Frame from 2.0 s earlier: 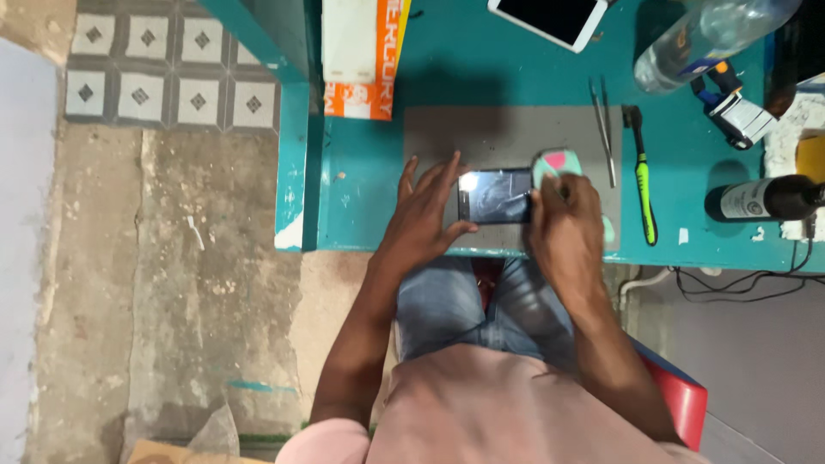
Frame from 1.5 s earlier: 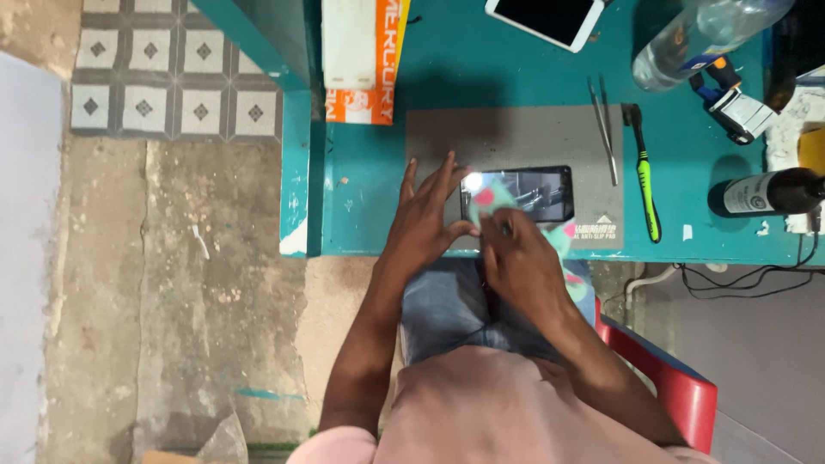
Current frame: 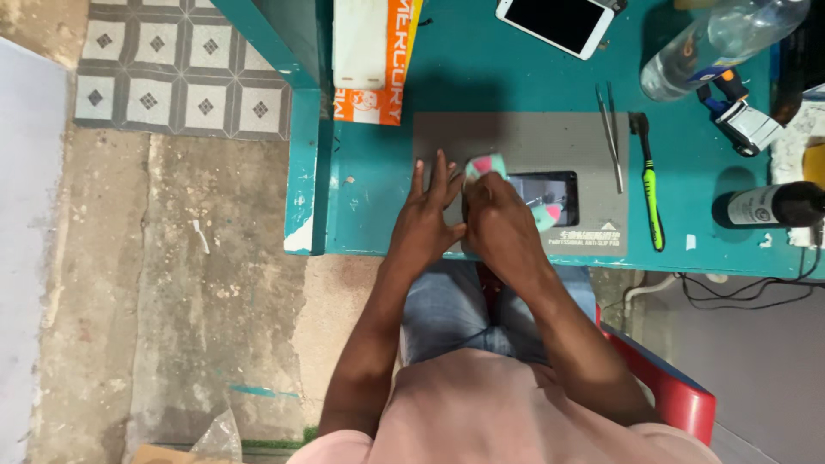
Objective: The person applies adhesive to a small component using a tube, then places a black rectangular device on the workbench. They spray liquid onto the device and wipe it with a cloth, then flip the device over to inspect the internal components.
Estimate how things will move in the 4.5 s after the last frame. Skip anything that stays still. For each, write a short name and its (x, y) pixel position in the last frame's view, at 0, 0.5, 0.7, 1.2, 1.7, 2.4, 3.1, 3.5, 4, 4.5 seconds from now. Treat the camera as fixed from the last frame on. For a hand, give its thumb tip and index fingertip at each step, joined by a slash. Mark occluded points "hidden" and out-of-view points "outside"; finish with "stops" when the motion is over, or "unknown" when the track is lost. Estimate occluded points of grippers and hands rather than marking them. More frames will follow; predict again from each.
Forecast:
black phone screen assembly: (535, 197) (528, 195) (538, 194) (514, 196) (512, 198) (525, 196) stops
mint green cloth with pink spots: (504, 188) (490, 196) (498, 179) (539, 226) (534, 218) (574, 239) (534, 249) (503, 240) (498, 235) (561, 238)
left hand: (474, 229)/(442, 150) (471, 228)/(444, 148) (469, 227)/(448, 150) (487, 235)/(449, 150) stops
right hand: (475, 209)/(473, 196) (471, 233)/(465, 206) (474, 208)/(467, 190) (554, 187)/(552, 169) (536, 200)/(530, 182) (576, 223)/(576, 210) (542, 238)/(538, 221) (503, 240)/(502, 228) (502, 253)/(496, 236) (589, 227)/(586, 204)

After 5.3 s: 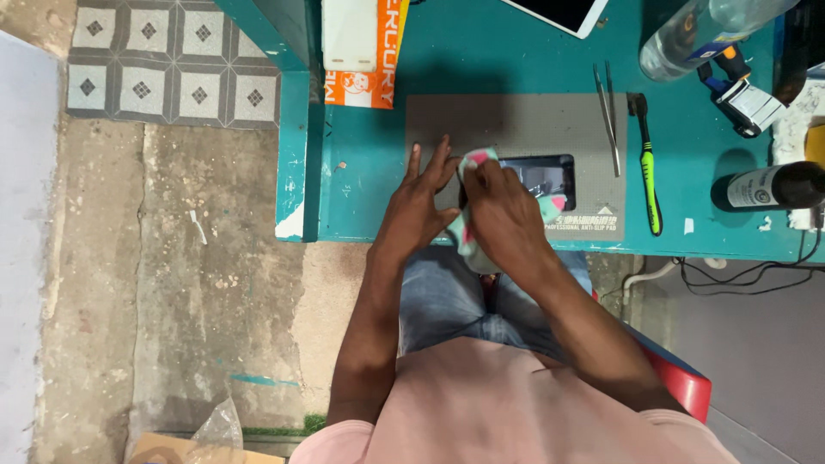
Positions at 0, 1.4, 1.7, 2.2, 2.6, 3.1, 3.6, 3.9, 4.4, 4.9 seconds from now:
black phone screen assembly: (531, 179) (549, 171) (525, 172) (534, 174) (544, 173) (556, 172) (535, 180) (526, 190) (557, 188) (563, 174)
mint green cloth with pink spots: (474, 206) (502, 198) (530, 221) (538, 235) (469, 242) (475, 241) (554, 227) (537, 212) (472, 227) (630, 210)
left hand: (459, 217)/(443, 136) (467, 221)/(445, 138) (475, 226)/(444, 139) (475, 224)/(446, 142) (466, 220)/(447, 138) (469, 225)/(448, 139) (470, 224)/(446, 141) (471, 225)/(445, 142) (456, 219)/(449, 144) (472, 220)/(449, 143)
right hand: (479, 205)/(469, 181) (471, 220)/(460, 190) (550, 188)/(545, 158) (555, 227)/(555, 203) (476, 233)/(470, 211) (478, 230)/(461, 210) (583, 204)/(571, 181) (544, 196)/(545, 156) (473, 221)/(454, 205) (665, 168)/(675, 144)

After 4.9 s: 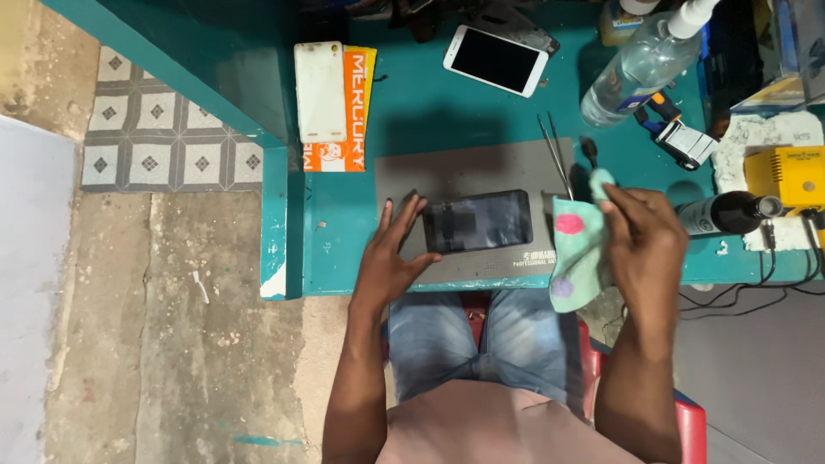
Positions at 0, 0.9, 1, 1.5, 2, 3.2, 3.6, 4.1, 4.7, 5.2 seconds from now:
black phone screen assembly: (477, 222) (477, 222) (477, 222) (477, 222) (434, 232) (480, 215) stops
mint green cloth with pink spots: (580, 245) (571, 240) (570, 236) (590, 226) (605, 236) stops
left hand: (441, 263)/(413, 194) (395, 403)/(344, 361) (401, 414)/(347, 370) (398, 415)/(344, 364) (376, 380)/(329, 333) (464, 239)/(468, 219) (463, 240)/(468, 222) (462, 240)/(464, 222) (462, 241)/(464, 217) (464, 236)/(463, 212)
right hand: (605, 205)/(610, 184) (571, 268)/(574, 256) (570, 268)/(576, 256) (562, 265)/(561, 240) (471, 261)/(477, 185) (539, 221)/(479, 222) (537, 222)/(481, 219) (538, 228)/(478, 223) (533, 226)/(479, 221) (531, 224)/(478, 219)

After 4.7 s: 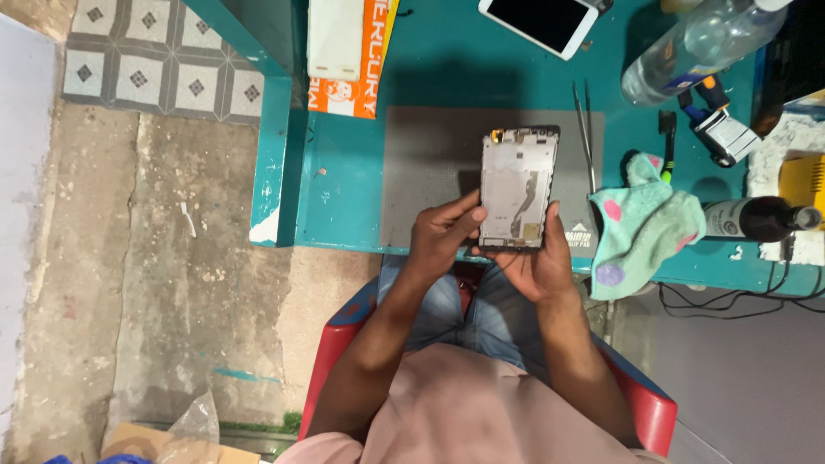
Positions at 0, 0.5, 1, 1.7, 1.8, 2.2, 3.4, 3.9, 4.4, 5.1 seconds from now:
black phone screen assembly: (517, 188) (514, 190) (494, 196) (497, 192) (497, 192) (501, 191) (506, 191) (505, 189) (506, 190) (509, 212)
left hand: (481, 213)/(485, 187) (484, 207)/(486, 181) (471, 209)/(485, 184) (463, 196)/(475, 171) (461, 195)/(473, 172) (464, 194)/(470, 167) (465, 193)/(472, 166) (463, 195)/(471, 169) (466, 193)/(475, 167) (496, 215)/(480, 168)
right hand: (560, 205)/(501, 193) (559, 203)/(500, 191) (470, 242)/(521, 193) (482, 248)/(515, 196) (482, 253)/(514, 198) (492, 252)/(518, 199) (492, 253)/(521, 198) (492, 253)/(526, 195) (496, 252)/(528, 197) (520, 231)/(520, 221)

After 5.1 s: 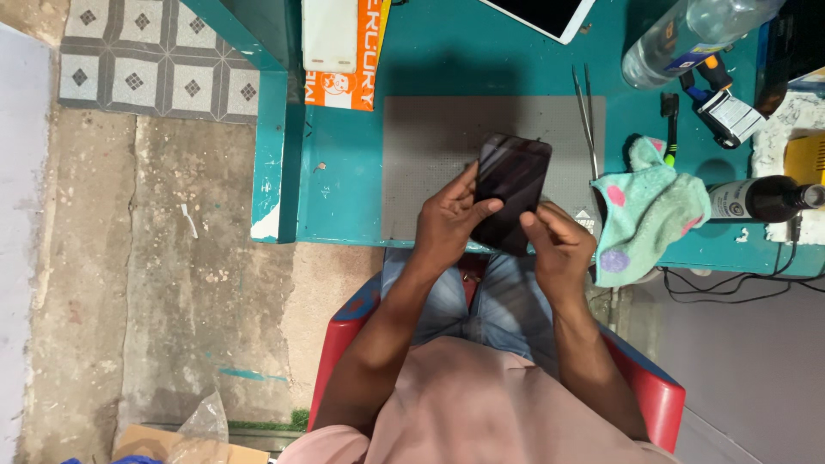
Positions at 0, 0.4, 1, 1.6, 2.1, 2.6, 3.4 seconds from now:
black phone screen assembly: (511, 192) (516, 193) (507, 182) (479, 176) (494, 180) (500, 184) (512, 198)
left hand: (498, 202)/(481, 155) (490, 196)/(487, 164) (480, 186)/(474, 160) (485, 204)/(473, 150) (458, 184)/(481, 171) (465, 191)/(484, 172) (486, 204)/(497, 184)
right hand: (522, 218)/(523, 208) (538, 208)/(533, 214) (537, 209)/(534, 188) (479, 237)/(491, 200) (504, 221)/(525, 176) (519, 221)/(534, 184) (509, 159)/(532, 125)

